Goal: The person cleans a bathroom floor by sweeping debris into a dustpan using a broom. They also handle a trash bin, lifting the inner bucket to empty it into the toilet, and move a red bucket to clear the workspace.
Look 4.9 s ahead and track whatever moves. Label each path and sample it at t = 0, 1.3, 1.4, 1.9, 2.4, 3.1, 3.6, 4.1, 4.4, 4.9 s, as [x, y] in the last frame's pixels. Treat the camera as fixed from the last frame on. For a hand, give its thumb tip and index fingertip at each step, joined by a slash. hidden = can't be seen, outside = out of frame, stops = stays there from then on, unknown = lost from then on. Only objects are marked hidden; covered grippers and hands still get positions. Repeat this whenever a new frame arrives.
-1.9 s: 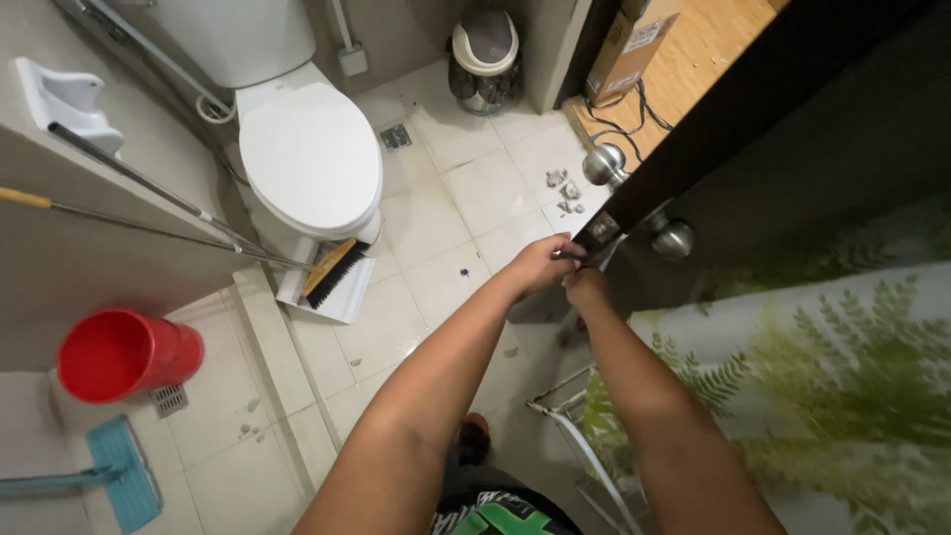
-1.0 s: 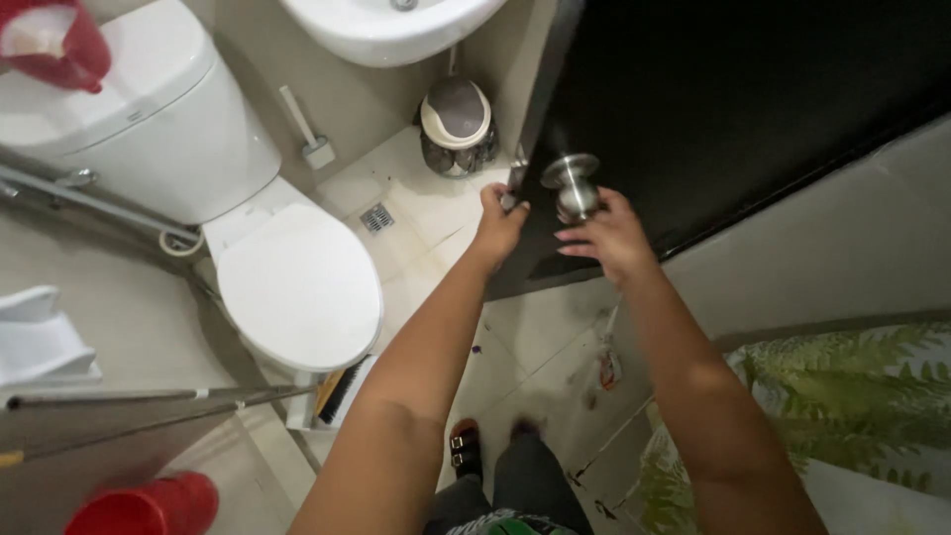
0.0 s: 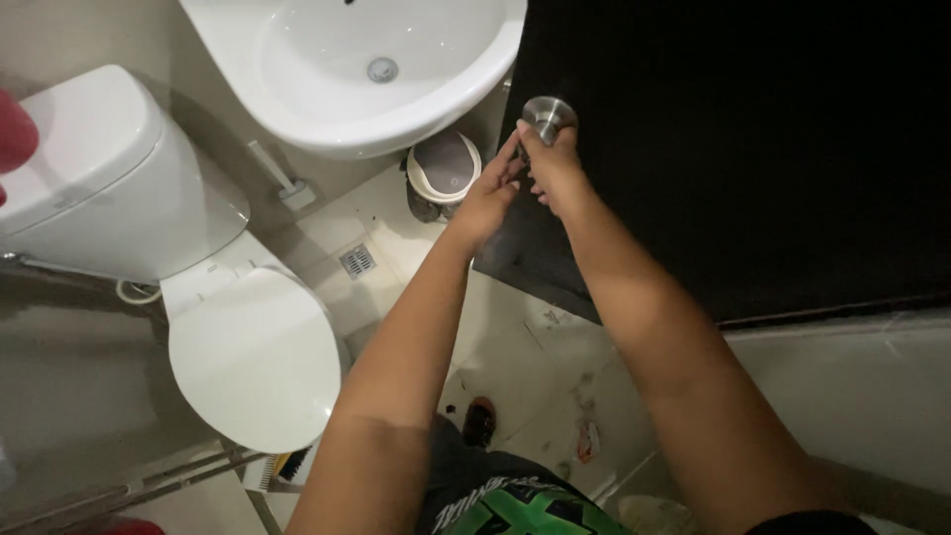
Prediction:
black door with silver knob: [698, 156] [776, 183] [777, 184] [785, 179] [786, 181] [626, 202] stops
left hand: [517, 193]/[519, 132] [602, 54]/[621, 7] [603, 48]/[625, 1] [617, 37]/[643, 4] [610, 44]/[622, 8] [470, 202]/[466, 191] [463, 226]/[463, 229] [436, 216]/[435, 215] [426, 209]/[432, 216] [423, 204]/[431, 209]
right hand: [520, 120]/[545, 133] [638, 12]/[630, 34] [642, 5]/[644, 31] [668, 2]/[652, 8] outside/[651, 20] [538, 171]/[535, 176] [502, 194]/[503, 200] [483, 203]/[481, 204] [468, 208]/[468, 208] [466, 200]/[467, 200]

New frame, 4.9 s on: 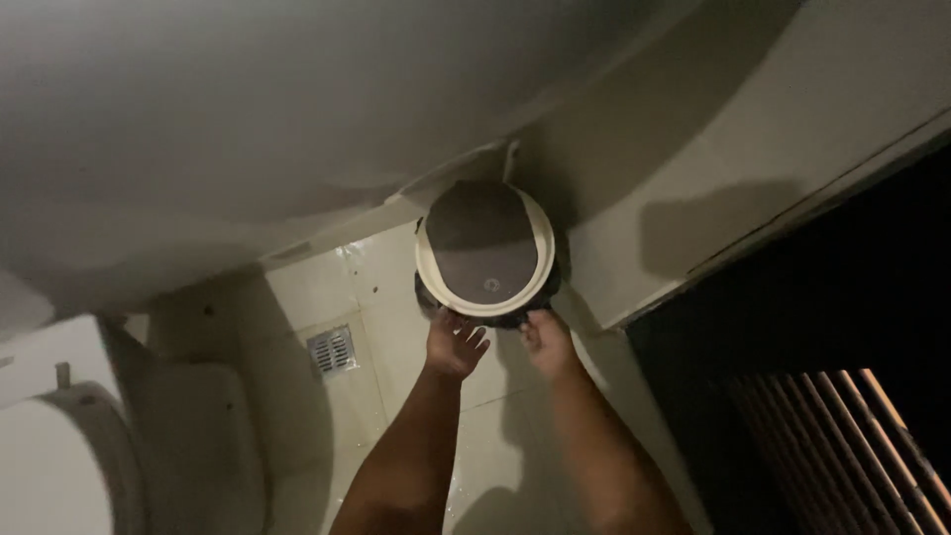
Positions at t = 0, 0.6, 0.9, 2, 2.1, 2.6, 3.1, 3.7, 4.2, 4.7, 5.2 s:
trash bin with black liner: [489, 294] [477, 317] [484, 348] outside outside [521, 527] stops
cream and gray bin lid: [484, 247] [476, 271] [484, 309] outside outside outside stops
left hand: [445, 308]/[460, 318] [433, 319]/[451, 320] [433, 360]/[449, 361] outside outside outside outside outside unknown
right hand: [531, 311]/[533, 312] [519, 336]/[529, 340] [522, 382]/[529, 388] outside outside outside outside outside outside outside outside

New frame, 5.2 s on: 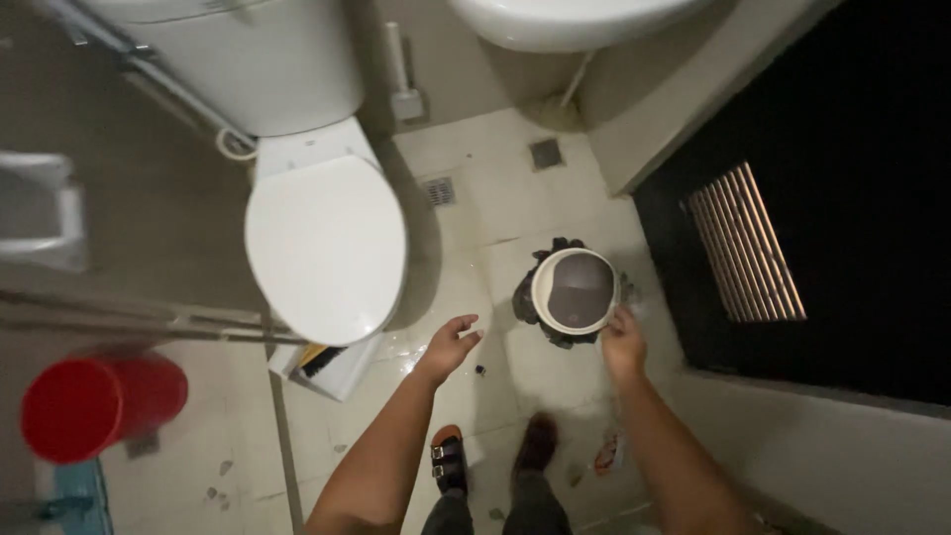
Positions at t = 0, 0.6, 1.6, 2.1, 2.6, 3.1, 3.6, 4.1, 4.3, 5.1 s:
cream and gray bin lid: [576, 290] [575, 286] [577, 281] [584, 282] [615, 292] [607, 298] [631, 309] [643, 295] [616, 277] [412, 212]
left hand: [479, 334]/[474, 317] [555, 286]/[539, 288] [538, 268]/[533, 272] [558, 269]/[539, 273] [597, 292]/[567, 294] [584, 303]/[558, 301] [620, 322]/[583, 306] [632, 317]/[586, 301] [608, 300]/[559, 281] [408, 253]/[373, 248]
right hand: [606, 322]/[615, 307] [617, 304]/[617, 295] [617, 276]/[611, 285] [620, 272]/[614, 283] [656, 280]/[651, 290] [649, 284]/[644, 285] [684, 298]/[676, 301] [699, 271]/[679, 274] [669, 254]/[651, 257] [449, 168]/[453, 173]

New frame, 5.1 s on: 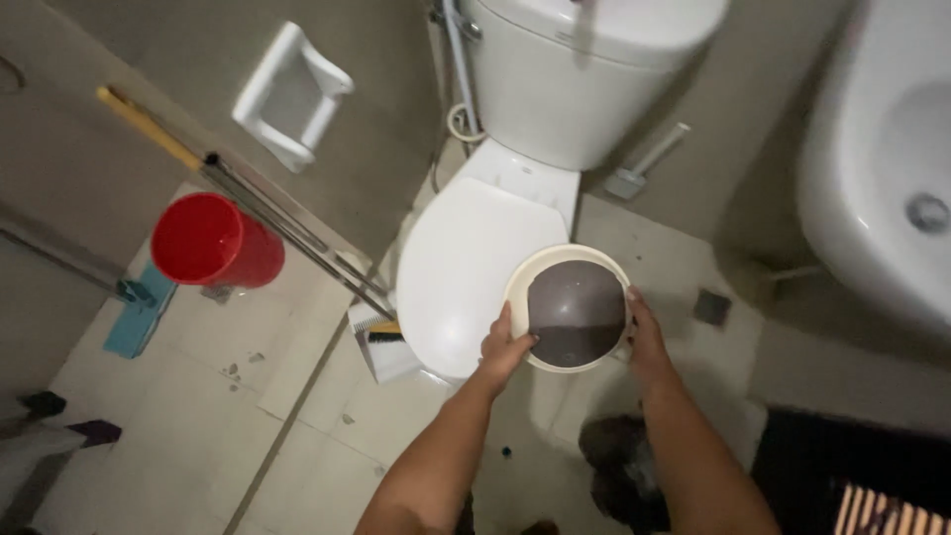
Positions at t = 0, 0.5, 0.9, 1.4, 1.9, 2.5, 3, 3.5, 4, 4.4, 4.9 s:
cream and gray bin lid: [569, 308] [483, 248] [478, 250] [470, 249] stops
yellow-handled broom: [282, 233] [282, 233] [282, 233] [282, 233] [325, 232] [313, 287] [314, 336] [359, 377] [457, 392] [493, 389] [559, 382]
white long-handled dustpan: [386, 348] [386, 348] [386, 348] [386, 348] [325, 283] [305, 312] [328, 372] [356, 487] [385, 517] outside outside
left hand: [534, 338]/[504, 303] [455, 277]/[427, 253] [457, 287]/[432, 266] [406, 309]/[400, 300] [269, 198]/[238, 188] [255, 258]/[223, 206] [283, 320]/[275, 320] [335, 390]/[301, 375] [341, 463]/[320, 443] [355, 503]/[346, 477] [397, 503]/[379, 489]
right hand: [634, 292]/[628, 289] [537, 225]/[545, 232] [527, 217]/[530, 222] [439, 198]/[447, 179] [315, 222]/[312, 186] [278, 239]/[283, 235] [297, 348]/[289, 327] [321, 425]/[307, 383] [437, 439]/[424, 433] [498, 426]/[474, 419] [573, 409]/[562, 410]

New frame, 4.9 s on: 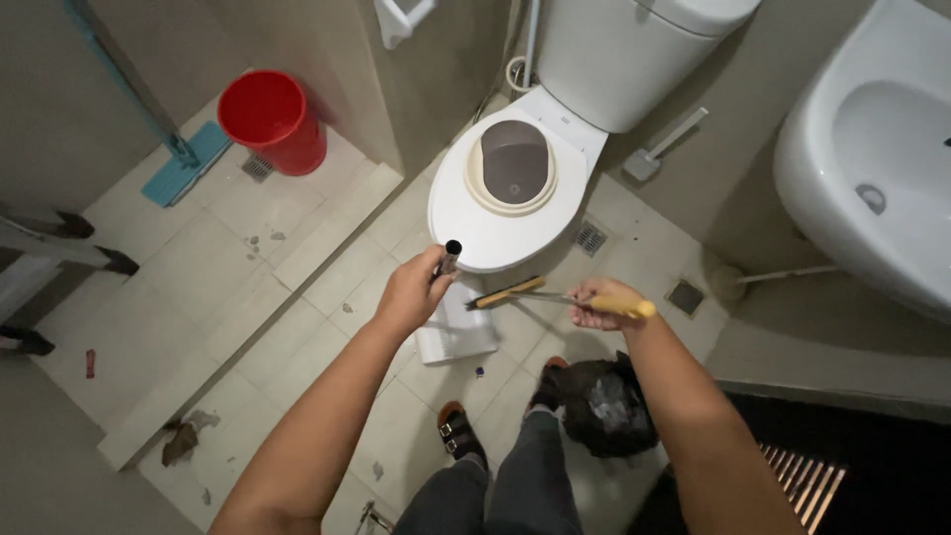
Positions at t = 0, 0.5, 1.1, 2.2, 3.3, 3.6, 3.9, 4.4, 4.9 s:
yellow-handled broom: [562, 299] [640, 313] [735, 305] [690, 281] [662, 237] [666, 276] [684, 286] [660, 235] [678, 299]
white long-handled dustpan: [456, 327] [538, 315] [623, 297] [623, 278] [613, 276] [615, 273] [610, 271] [606, 268] [599, 277]
left hand: [455, 277]/[445, 262] [535, 273]/[526, 259] [642, 271]/[632, 267] [662, 242]/[654, 239] [637, 249]/[628, 243] [635, 244]/[626, 234] [626, 243]/[616, 238] [619, 247]/[610, 240] [619, 273]/[609, 267]
right hand: [581, 293]/[571, 294] [657, 334]/[652, 342] [739, 350]/[738, 351] [697, 321]/[696, 314] [659, 270]/[659, 258] [679, 318]/[676, 295] [692, 337]/[689, 311] [668, 271]/[663, 256] [717, 342]/[700, 320]

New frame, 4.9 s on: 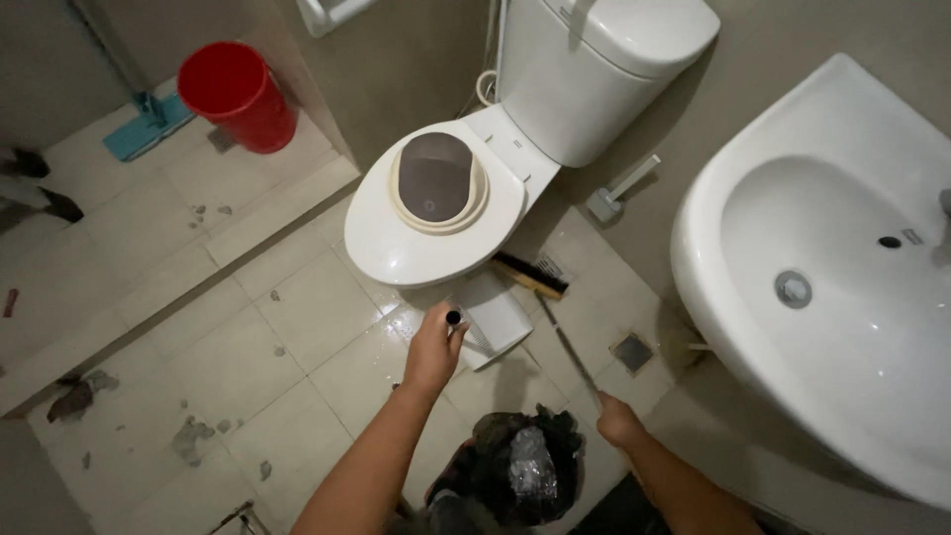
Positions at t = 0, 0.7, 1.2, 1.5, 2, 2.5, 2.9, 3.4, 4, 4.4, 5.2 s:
yellow-handled broom: [576, 360] [580, 360] [484, 396] [422, 411] [417, 389] [354, 419] [340, 428] [473, 404] [509, 392] [590, 335] [582, 360]
white long-handled dustpan: [489, 321] [388, 366] [285, 401] [191, 427] [130, 443] [80, 471] [76, 473] [184, 436] [297, 425] [390, 375] [470, 338]
left hand: [466, 324]/[456, 315] [336, 377]/[333, 369] [215, 413]/[210, 401] [105, 439]/[97, 433] [21, 473]/[3, 466] outside outside [49, 476]/[26, 478] [195, 428]/[182, 425] [288, 395]/[284, 396] [377, 355]/[374, 352]
right hand: [608, 416]/[600, 388] [587, 401]/[593, 388] [496, 441]/[501, 429] [429, 449]/[434, 440] [422, 416]/[429, 405] [353, 439]/[353, 441] [342, 465]/[343, 461] [447, 440]/[447, 444] [509, 432]/[510, 430] [585, 363]/[592, 360] [572, 398]/[568, 402]

